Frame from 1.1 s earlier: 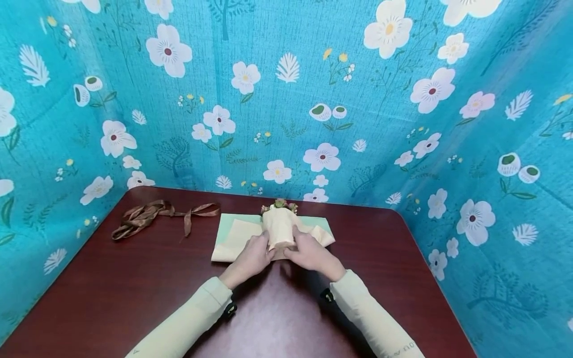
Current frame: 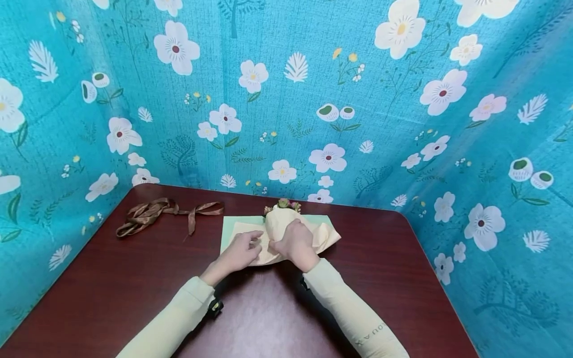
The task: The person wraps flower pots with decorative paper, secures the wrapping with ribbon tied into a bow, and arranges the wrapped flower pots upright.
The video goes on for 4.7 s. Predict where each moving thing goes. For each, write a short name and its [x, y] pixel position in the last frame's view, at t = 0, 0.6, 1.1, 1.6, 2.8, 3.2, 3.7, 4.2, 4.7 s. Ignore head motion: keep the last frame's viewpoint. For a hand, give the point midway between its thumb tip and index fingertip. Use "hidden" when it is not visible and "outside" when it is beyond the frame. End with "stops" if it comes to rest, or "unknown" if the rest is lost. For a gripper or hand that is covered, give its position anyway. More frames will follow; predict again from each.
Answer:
left hand: [265, 238] [231, 238] [230, 244] [240, 242] [264, 238] [260, 235] [265, 243] stops

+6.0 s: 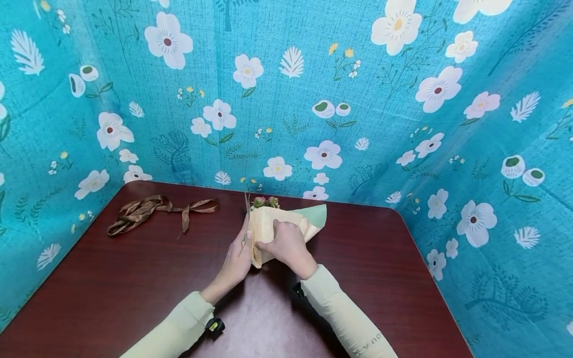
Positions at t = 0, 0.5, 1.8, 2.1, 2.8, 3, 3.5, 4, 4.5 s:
cream and mint-green wrapping paper: [270, 228] [275, 225] [280, 226] [281, 225] [285, 227] [286, 228] [288, 229] [290, 229] [295, 230]
small flower pot with artificial flowers: [265, 205] [275, 205] [278, 204] [278, 203] [284, 204] [285, 204] [286, 205] [287, 205] [299, 211]
left hand: [253, 222] [269, 224] [279, 234] [280, 232] [285, 236] [287, 236] [287, 237] [288, 238] [296, 244]
right hand: [269, 241] [274, 238] [277, 242] [282, 245] [293, 247] [300, 243] [311, 228] stops

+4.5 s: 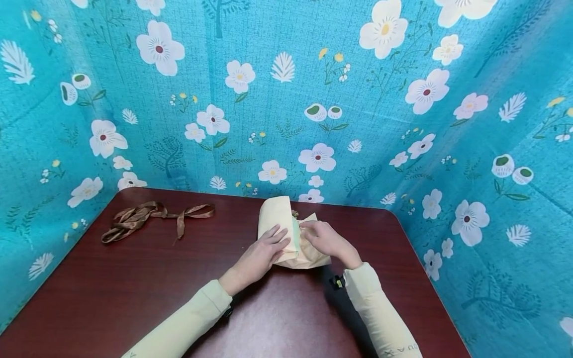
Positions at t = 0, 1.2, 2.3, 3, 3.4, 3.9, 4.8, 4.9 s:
cream and mint-green wrapping paper: [289, 233] [289, 233] [288, 233] [281, 228] [280, 227] [279, 226] [284, 229] [284, 230]
right hand: [306, 229] [322, 247] [317, 235] [304, 228] [301, 227] [298, 230] [308, 243] [311, 245]

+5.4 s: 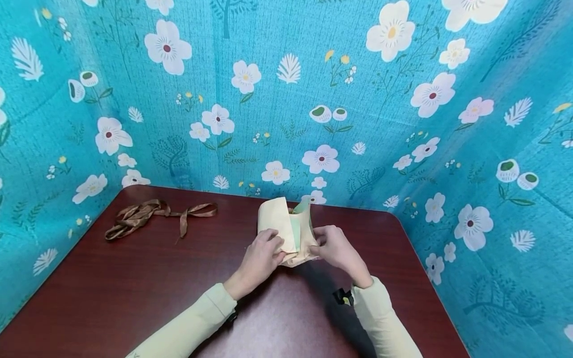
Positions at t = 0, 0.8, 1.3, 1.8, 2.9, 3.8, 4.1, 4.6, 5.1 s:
left hand: [289, 250] [287, 248] [279, 236] [271, 236] [278, 236] [279, 239] stops
right hand: [312, 243] [288, 242] [283, 245] [278, 249] [278, 258] [294, 263] [296, 263] [299, 266] [304, 267]

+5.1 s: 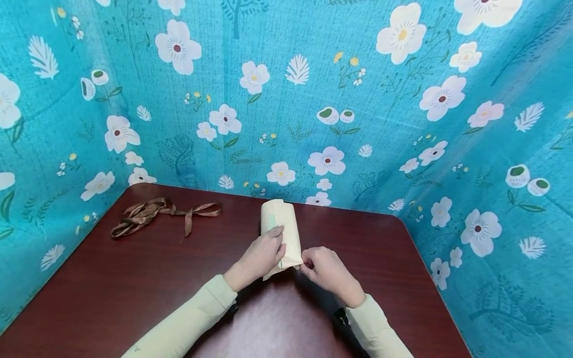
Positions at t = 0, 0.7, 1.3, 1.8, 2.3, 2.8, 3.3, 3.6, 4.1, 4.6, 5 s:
right hand: [309, 268] [288, 265] [280, 268] [295, 248] [293, 242] [295, 242] [295, 242] [293, 244] [298, 242] [306, 239] [314, 238]

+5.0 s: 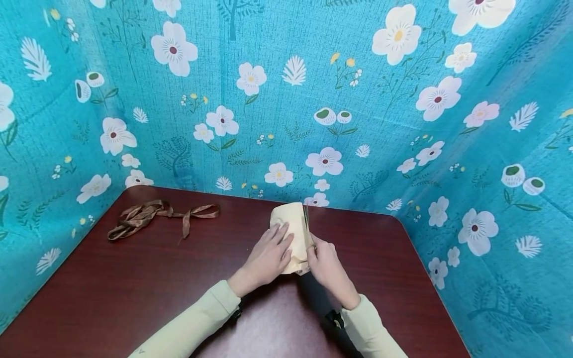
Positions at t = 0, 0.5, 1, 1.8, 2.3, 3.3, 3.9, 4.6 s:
cream and mint-green wrapping paper: [293, 234] [294, 233] [296, 233] [290, 232] [288, 232] [284, 235] [285, 237] [280, 239]
left hand: [297, 243] [301, 244] [306, 244] [304, 244] [292, 247] [279, 238] [280, 243] [256, 238]
right hand: [312, 239] [315, 240] [327, 247] [309, 241] [303, 242] [283, 252] [286, 249] [281, 248]

